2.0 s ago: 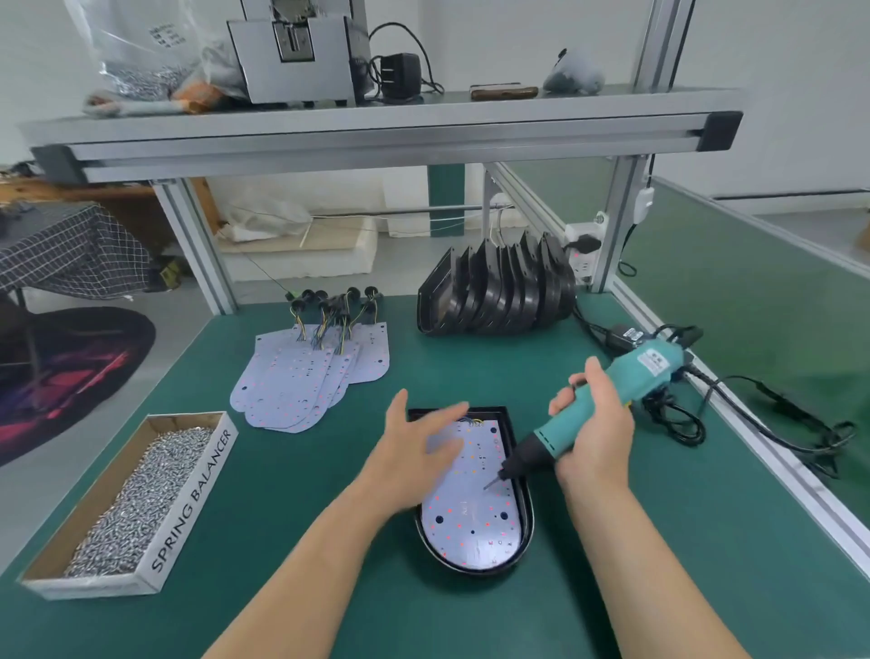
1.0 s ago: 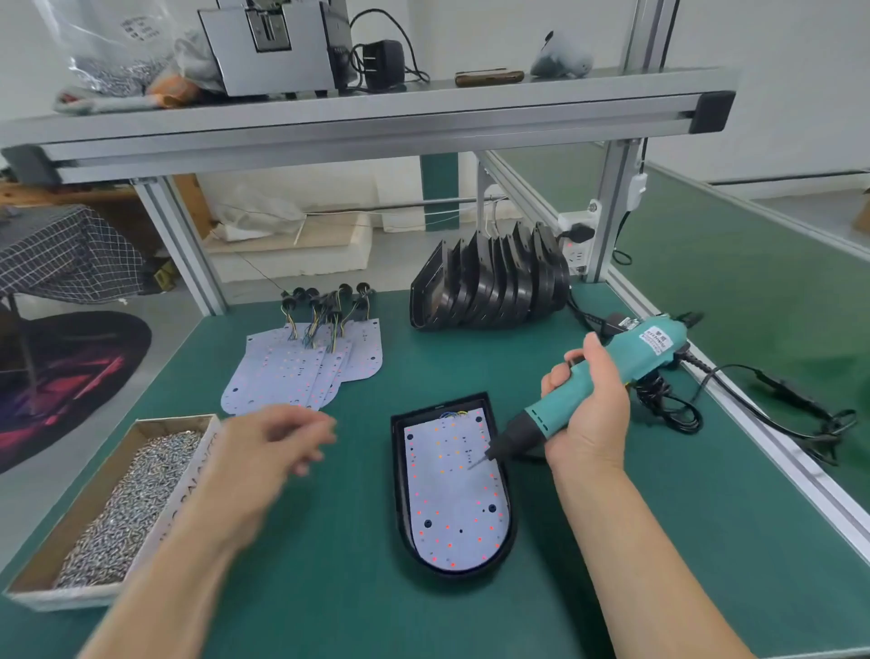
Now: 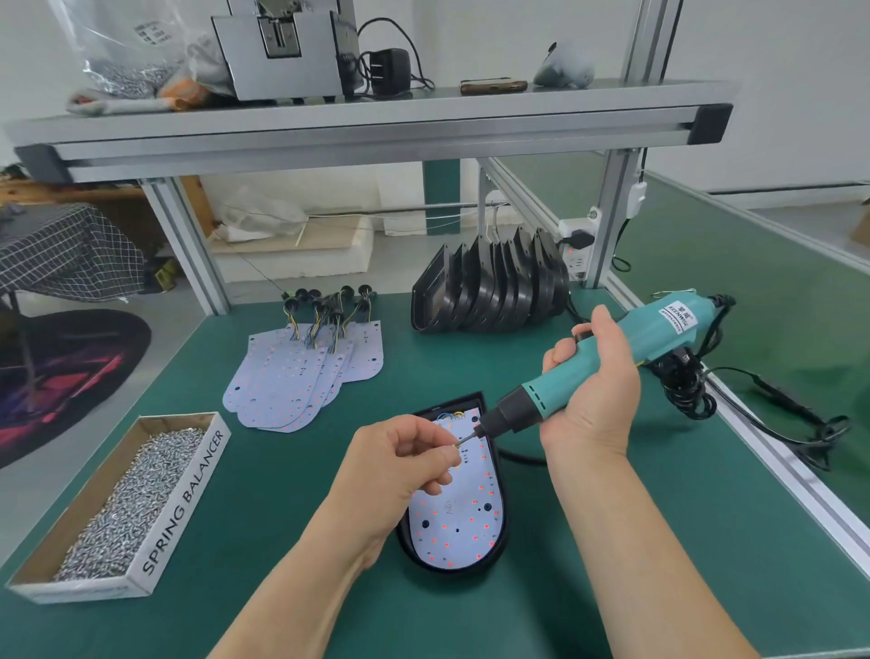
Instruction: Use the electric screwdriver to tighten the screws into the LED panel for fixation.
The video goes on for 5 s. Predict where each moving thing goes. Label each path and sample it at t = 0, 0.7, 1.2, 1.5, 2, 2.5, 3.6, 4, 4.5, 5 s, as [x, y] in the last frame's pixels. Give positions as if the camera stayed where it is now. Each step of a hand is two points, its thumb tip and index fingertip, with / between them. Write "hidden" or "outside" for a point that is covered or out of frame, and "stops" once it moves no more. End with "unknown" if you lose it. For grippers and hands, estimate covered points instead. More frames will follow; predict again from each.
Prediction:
teal electric screwdriver: [601, 360] [599, 366] [551, 379] [548, 383] [544, 383] [540, 388] [604, 429] [604, 432] [605, 433] [604, 418]
black lamp housing with LED panel: [457, 486] [457, 486] [472, 476] [475, 477] [474, 477] [472, 478] [460, 480] stops
small silver screw: [458, 443] [463, 466] [484, 516] [486, 515] [486, 515] [484, 518] hidden hidden hidden hidden
left hand: [451, 458]/[451, 451] [416, 461]/[391, 417] [469, 471]/[425, 449] [466, 472]/[425, 448] [467, 473]/[424, 448] [468, 475]/[426, 449] [294, 406]/[299, 403] [160, 448]/[178, 452] [160, 453]/[161, 462] [255, 430]/[257, 426]
right hand: [589, 309]/[584, 336] [573, 318]/[577, 344] [504, 355]/[516, 394] [501, 361]/[512, 398] [498, 361]/[512, 399] [494, 371]/[510, 410] [608, 375]/[590, 402] [605, 379]/[589, 405] [605, 379]/[589, 405] [607, 369]/[590, 392]

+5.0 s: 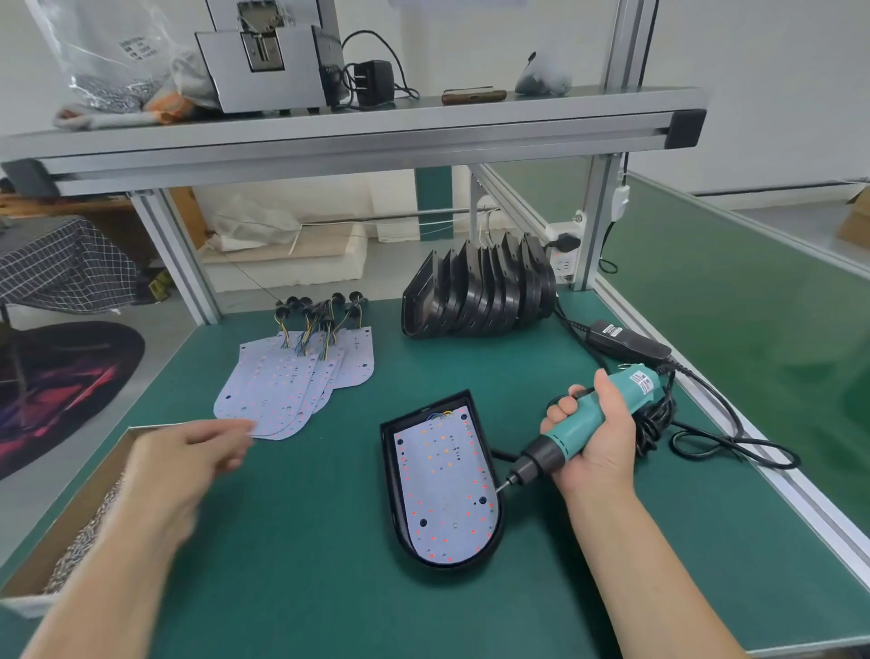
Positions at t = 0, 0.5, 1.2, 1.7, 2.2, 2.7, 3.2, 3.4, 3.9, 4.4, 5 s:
teal electric screwdriver: [589, 419] [584, 359] [584, 359] [578, 351] [484, 326] [472, 330] [449, 334] [453, 337] [558, 293] [628, 412] [663, 429]
black lamp housing with LED panel: [443, 481] [443, 481] [443, 481] [443, 481] [478, 490] [474, 490] [472, 491] [471, 494] [462, 477] [341, 437] [303, 417]
small silver screw: [252, 431] [452, 441] [445, 446] [442, 444] [430, 441] [428, 450] [428, 448] [429, 452] hidden hidden hidden
left hand: [243, 438]/[246, 434] [452, 460]/[454, 450] [443, 454]/[438, 442] [398, 433]/[357, 431] [464, 469]/[460, 448] [463, 467]/[448, 444] [463, 468]/[450, 445] [466, 470]/[448, 448] [441, 463]/[433, 441] [316, 418]/[337, 419] [280, 403]/[298, 386]
right hand: [591, 369]/[575, 393] [585, 306]/[575, 335] [576, 309]/[571, 336] [567, 304]/[566, 330] [455, 296]/[464, 333] [441, 304]/[459, 342] [417, 310]/[442, 345] [423, 315]/[443, 349] [524, 255]/[539, 270] [612, 376]/[644, 384] [497, 417]/[495, 407]

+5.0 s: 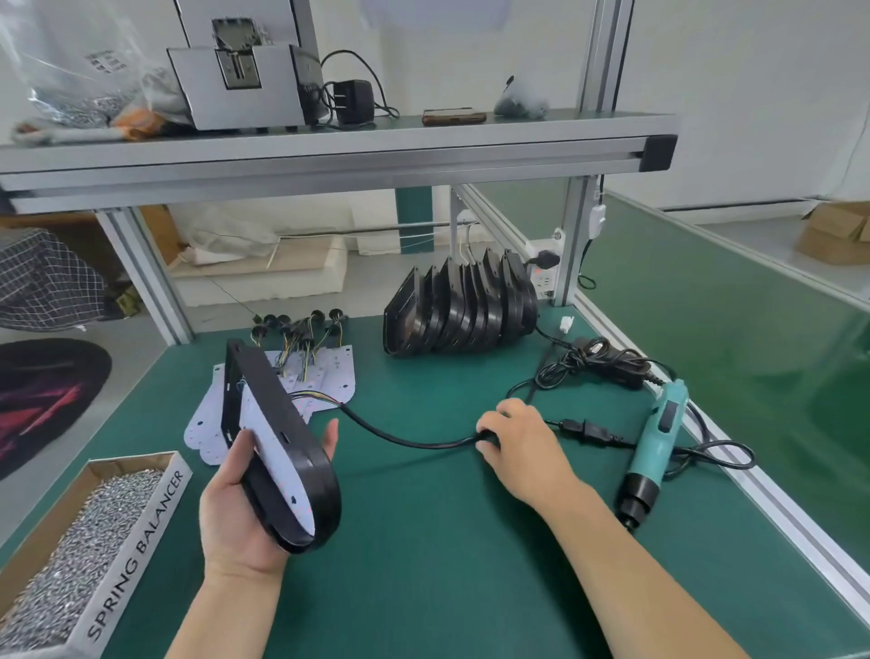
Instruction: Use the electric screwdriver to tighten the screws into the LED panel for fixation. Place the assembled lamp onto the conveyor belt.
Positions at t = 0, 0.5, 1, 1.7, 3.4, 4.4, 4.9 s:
black lamp housing with LED panel: [280, 446] [351, 426] [421, 406] [489, 496] hidden hidden outside
right hand: [482, 437]/[479, 427] [498, 400]/[487, 417] [483, 415]/[480, 434] [497, 470]/[473, 457] unknown

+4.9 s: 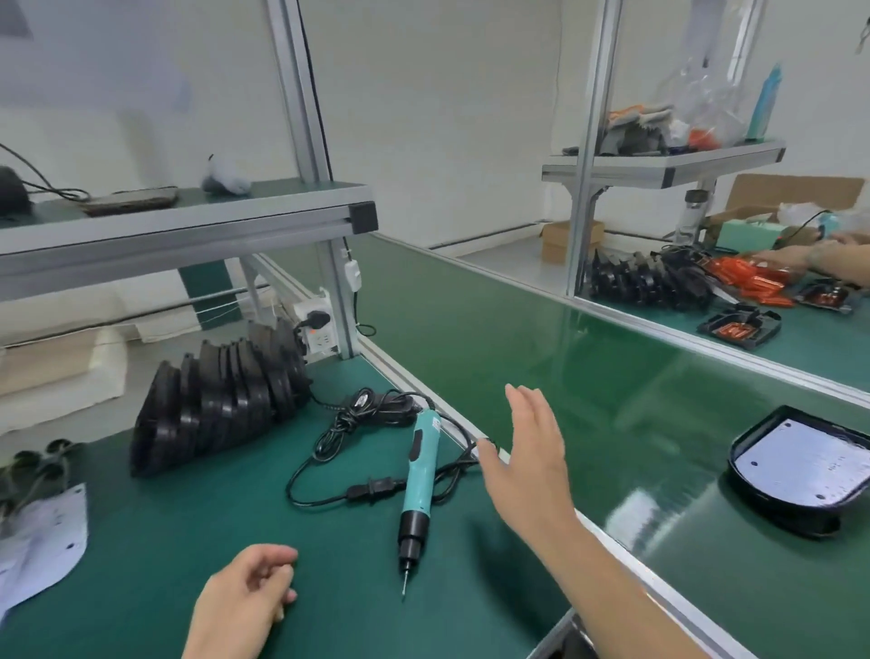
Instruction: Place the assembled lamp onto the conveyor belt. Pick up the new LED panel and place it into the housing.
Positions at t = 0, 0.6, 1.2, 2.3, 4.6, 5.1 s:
black plastic lamp housing: [155, 421] [155, 421] [135, 416] [140, 624] outside outside
white LED panel with black cable: hidden hidden hidden hidden [110, 645] outside
left hand: [286, 577]/[297, 565] [234, 566]/[242, 556] [177, 436]/[158, 436] [27, 557]/[9, 601] [100, 509]/[139, 473] outside
right hand: [486, 434]/[513, 382] [250, 528]/[264, 469] [239, 549]/[241, 502] [219, 586]/[206, 527] unknown

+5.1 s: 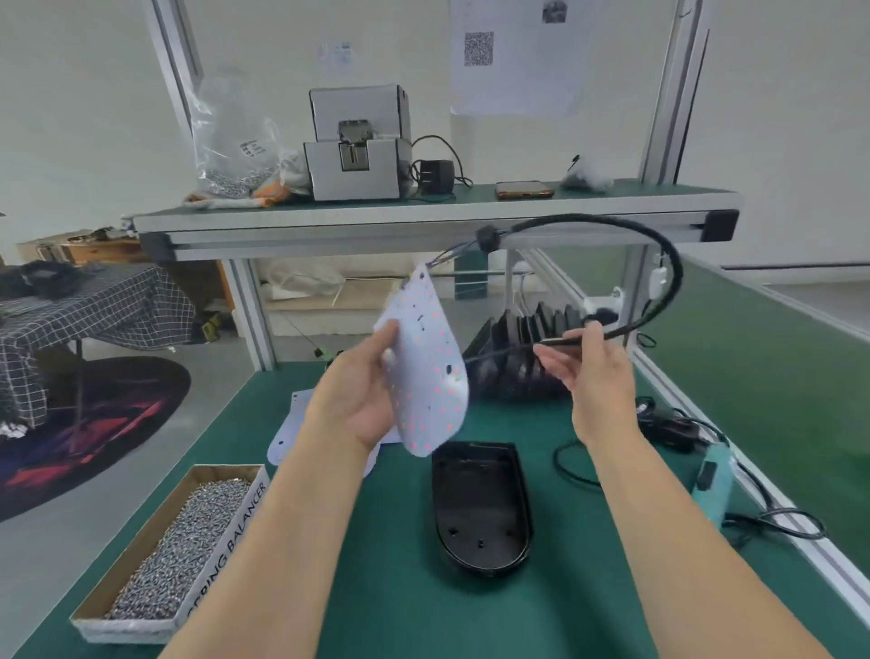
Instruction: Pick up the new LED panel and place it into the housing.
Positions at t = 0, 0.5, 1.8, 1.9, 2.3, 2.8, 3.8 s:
black plastic lamp housing: [481, 505] [481, 505] [491, 467] [495, 469] [486, 466] [484, 492] [504, 529]
white LED panel with black cable: [427, 364] [401, 490] [429, 490] [432, 494] [428, 491] [423, 503] [441, 538]
left hand: [403, 325]/[425, 321] [410, 455]/[425, 468] [420, 432]/[442, 425] [427, 434]/[447, 425] [422, 433]/[437, 426] [422, 439]/[439, 435] [431, 468]/[450, 459]
right hand: [592, 324]/[567, 336] [568, 326]/[577, 364] [623, 266]/[609, 283] [618, 268]/[602, 288] [564, 284]/[568, 309] [527, 292]/[545, 312] [503, 308]/[506, 303]

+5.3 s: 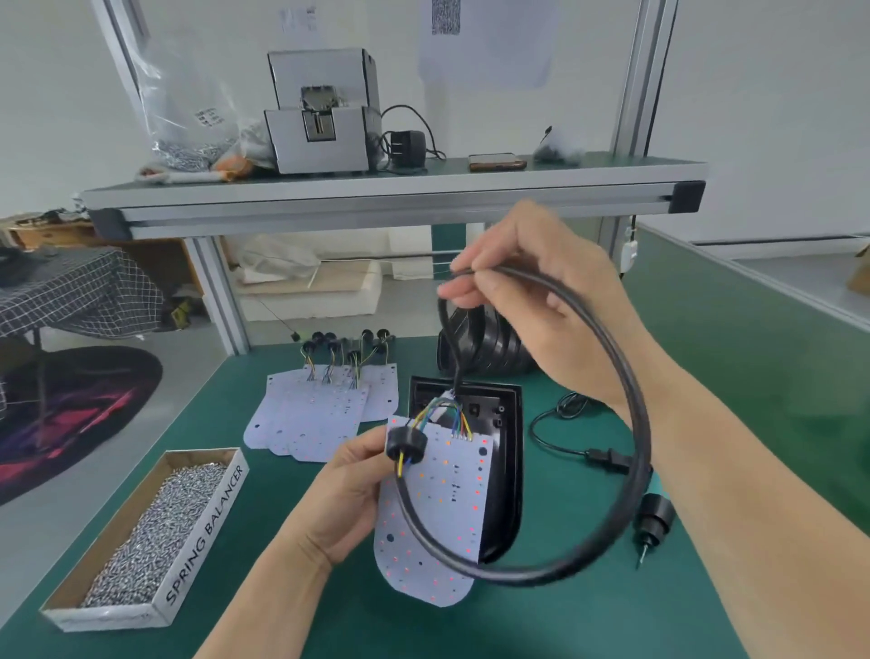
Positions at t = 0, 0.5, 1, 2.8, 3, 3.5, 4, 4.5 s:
black plastic lamp housing: [487, 465] [480, 450] [461, 418] hidden [486, 465] [481, 451] [388, 368] [396, 412]
white LED panel with black cable: [434, 510] [426, 496] [428, 500] hidden [420, 514] [414, 476] [338, 405] [381, 450]
right hand: [488, 264]/[486, 269] [501, 303]/[493, 310] [475, 496]/[460, 503] unknown

